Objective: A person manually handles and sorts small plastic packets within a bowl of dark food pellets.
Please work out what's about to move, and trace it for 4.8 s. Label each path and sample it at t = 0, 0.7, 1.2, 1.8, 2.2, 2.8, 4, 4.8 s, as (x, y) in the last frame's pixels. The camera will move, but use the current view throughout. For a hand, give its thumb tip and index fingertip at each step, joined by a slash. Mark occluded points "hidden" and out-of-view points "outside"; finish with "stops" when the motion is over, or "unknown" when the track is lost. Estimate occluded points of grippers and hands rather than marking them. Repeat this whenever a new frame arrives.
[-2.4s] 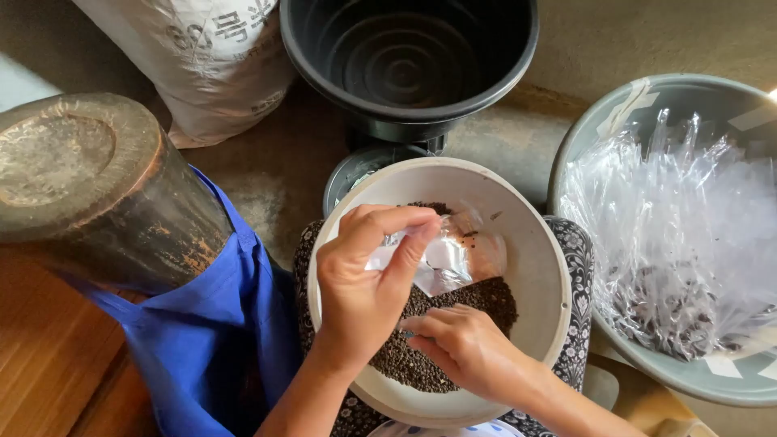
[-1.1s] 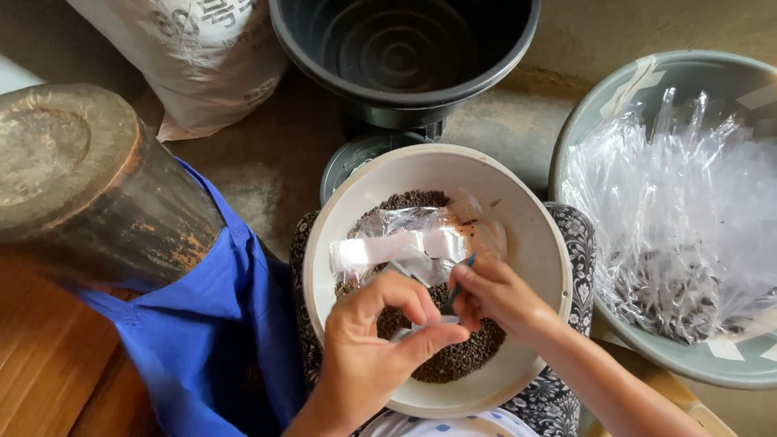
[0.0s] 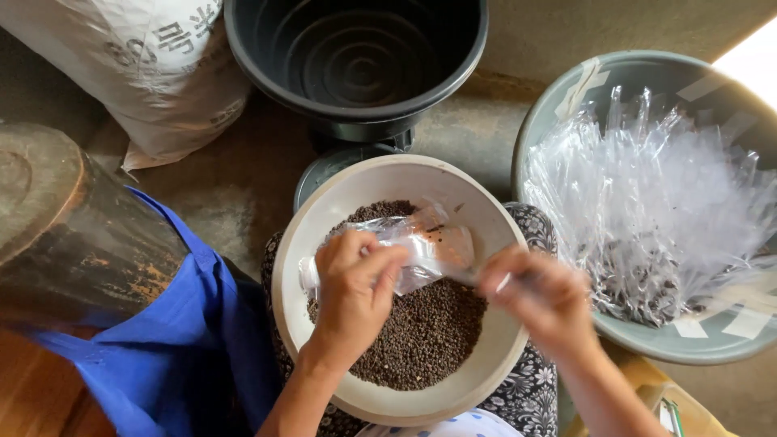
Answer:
small blue spoon: (524, 282) (461, 286) (467, 284) (474, 282) (479, 280) (433, 279) (445, 367) (485, 283)
narrow clear plastic packet: (447, 268) (433, 288) (430, 272) hidden hidden hidden hidden hidden
narrow clear plastic packet: hidden hidden hidden (455, 239) (454, 246) (391, 344) (414, 318) (437, 288)
left hand: (408, 263)/(405, 256) (434, 296)/(432, 281) (420, 264)/(422, 275) (448, 280)/(461, 262) (447, 253)/(444, 253) (406, 333)/(384, 328) (410, 272)/(414, 255) (442, 316)/(443, 289)
right hand: (493, 287)/(489, 286) (433, 298)/(433, 290) (443, 288)/(442, 300) (602, 266)/(615, 260) (489, 259)/(474, 235) (429, 272)/(427, 291) (451, 374)/(416, 363) (458, 284)/(462, 299)

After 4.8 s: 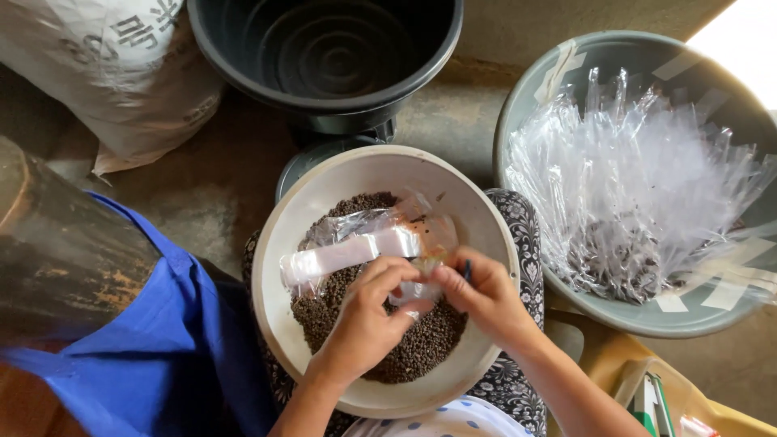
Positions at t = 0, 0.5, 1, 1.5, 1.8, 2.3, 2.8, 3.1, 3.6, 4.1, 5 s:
small blue spoon: (466, 272) (557, 258) (506, 274) (464, 264) (434, 257) (433, 303) (432, 350) (442, 258) (461, 314) (463, 323) (440, 287)
narrow clear plastic packet: (419, 279) (474, 209) hidden hidden hidden hidden hidden hidden hidden hidden hidden
narrow clear plastic packet: hidden hidden (436, 241) (331, 298) (391, 330) (360, 279) (392, 296) (425, 272) (417, 328) (371, 250) hidden
left hand: (425, 307)/(425, 280) (410, 187)/(410, 188) (430, 252)/(435, 243) (347, 316)/(301, 305) (416, 331)/(387, 327) (408, 273)/(364, 256) (364, 247)/(374, 235) (417, 294)/(429, 301) (410, 304)/(401, 303) (293, 179)/(304, 190) (433, 246)/(439, 236)
right hand: (439, 275)/(445, 289) (539, 248)/(533, 255) (523, 241)/(500, 236) (387, 306)/(409, 333) (426, 241)/(424, 267) (370, 308)/(355, 255) (463, 335)/(395, 326) (425, 264)/(440, 283) (437, 332)/(433, 350) (436, 321)/(438, 333) (401, 266)/(391, 265)

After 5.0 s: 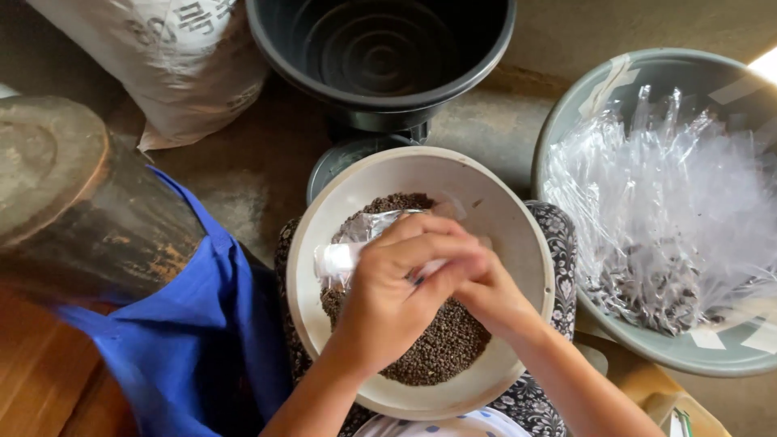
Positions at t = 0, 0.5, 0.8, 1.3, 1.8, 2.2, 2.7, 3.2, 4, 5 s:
small blue spoon: (469, 299) (458, 279) (520, 256) (563, 250) (513, 276) (481, 293) hidden hidden (553, 330) hidden
narrow clear plastic packet: (435, 266) (413, 332) (447, 297) (482, 280) (467, 284) (445, 295) (454, 277) (469, 288) (474, 254) hidden
left hand: (477, 260)/(484, 251) (432, 340)/(414, 333) (461, 312)/(437, 288) (453, 315)/(461, 336) (449, 306)/(461, 294) (448, 306)/(446, 293) (445, 274)/(445, 285) (472, 300)/(474, 300) (420, 176)/(425, 180) (474, 277)/(480, 268)
right hand: (434, 274)/(423, 272) (455, 258)/(450, 280) (528, 254)/(501, 252) (528, 245)/(526, 251) (483, 269)/(463, 251) (451, 303)/(447, 294) (456, 298)/(453, 256) (472, 302)/(457, 264) (526, 318)/(512, 315) (439, 284)/(423, 280)

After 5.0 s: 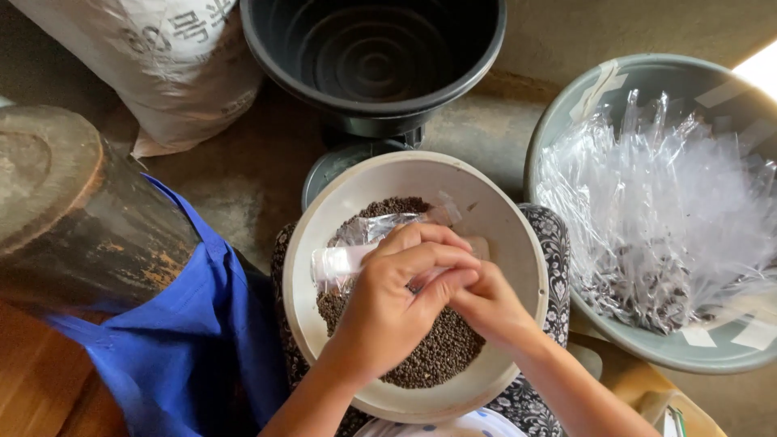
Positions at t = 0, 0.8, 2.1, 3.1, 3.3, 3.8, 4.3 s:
small blue spoon: hidden (517, 249) (459, 290) (641, 256) (648, 263) (429, 259) (468, 278)
narrow clear plastic packet: (427, 282) (450, 290) (428, 276) (641, 218) hidden hidden hidden
narrow clear plastic packet: hidden hidden hidden (480, 250) (477, 251) (435, 315) (440, 327)
left hand: (470, 273)/(476, 264) (465, 301)/(445, 281) (433, 269)/(430, 258) (472, 260)/(482, 254) (473, 256)/(478, 262) (456, 338)/(415, 324) (473, 336)/(440, 312)
right hand: (436, 283)/(420, 279) (518, 251)/(493, 242) (435, 299)/(429, 297) (624, 246)/(626, 253) (633, 253)/(633, 246) (422, 273)/(422, 278) (464, 269)/(463, 292)

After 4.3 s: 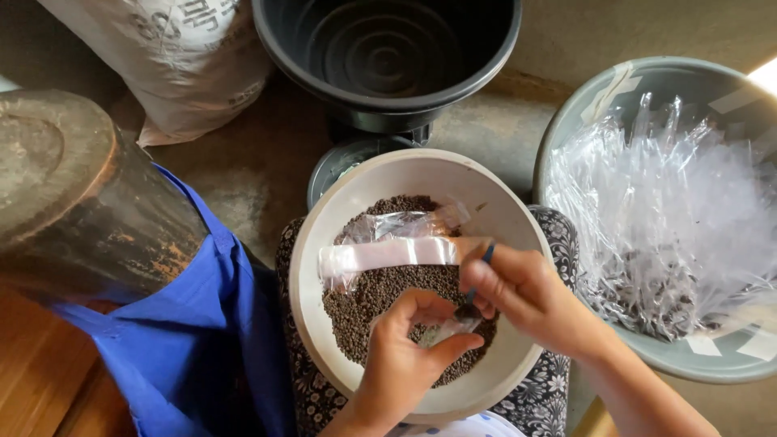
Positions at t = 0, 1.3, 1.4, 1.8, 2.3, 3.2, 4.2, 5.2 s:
small blue spoon: (477, 282) (487, 261) (478, 274) (497, 296) (568, 289) (435, 270) hidden (471, 287)
narrow clear plastic packet: (447, 330) (461, 288) (451, 290) (447, 310) (488, 218) hidden hidden hidden
narrow clear plastic packet: hidden hidden hidden hidden hidden (420, 331) (440, 322) (440, 285)
left hand: (480, 341)/(447, 315) (445, 284)/(459, 294) (448, 273)/(446, 263) (453, 311)/(452, 293) (432, 188)/(425, 170) (468, 367)/(418, 350) (479, 279)/(461, 270) (451, 273)/(447, 265)
right hand: (473, 273)/(471, 296) (460, 260)/(481, 269) (451, 279)/(451, 284) (466, 298)/(459, 310) (552, 281)/(545, 292) (438, 280)/(422, 283) (426, 319)/(416, 265) (452, 290)/(450, 292)

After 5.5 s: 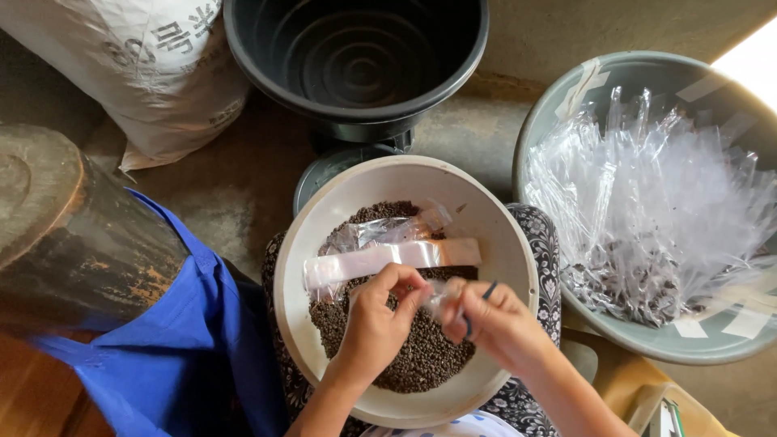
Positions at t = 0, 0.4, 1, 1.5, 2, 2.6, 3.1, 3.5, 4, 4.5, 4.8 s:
small blue spoon: (476, 306) (454, 330) (654, 272) (388, 306) (456, 267) (450, 320) (444, 374) (460, 267) (477, 285) (565, 266) hidden
narrow clear plastic packet: (437, 299) (391, 264) (637, 221) hidden hidden hidden hidden hidden hidden hidden hidden
narrow clear plastic packet: hidden hidden (471, 243) (429, 288) (424, 342) (418, 288) (409, 313) (431, 281) (433, 285) (488, 211) (575, 240)
left hand: (429, 293)/(424, 290) (352, 216)/(362, 223) (463, 256)/(475, 253) (457, 305)/(437, 296) (445, 349)/(419, 344) (467, 283)/(440, 262) (406, 252)/(412, 234) (427, 270)/(424, 258) (451, 298)/(451, 292) (398, 223)/(396, 201) (404, 275)/(416, 280)
right hand: (466, 298)/(448, 326) (424, 321)/(429, 333) (642, 259)/(641, 253) (416, 293)/(412, 297) (448, 251)/(446, 274) (432, 319)/(422, 297) (426, 364)/(411, 363) (434, 269)/(437, 269) (444, 285)/(438, 258) (546, 266)/(540, 260) (562, 256)/(566, 225)

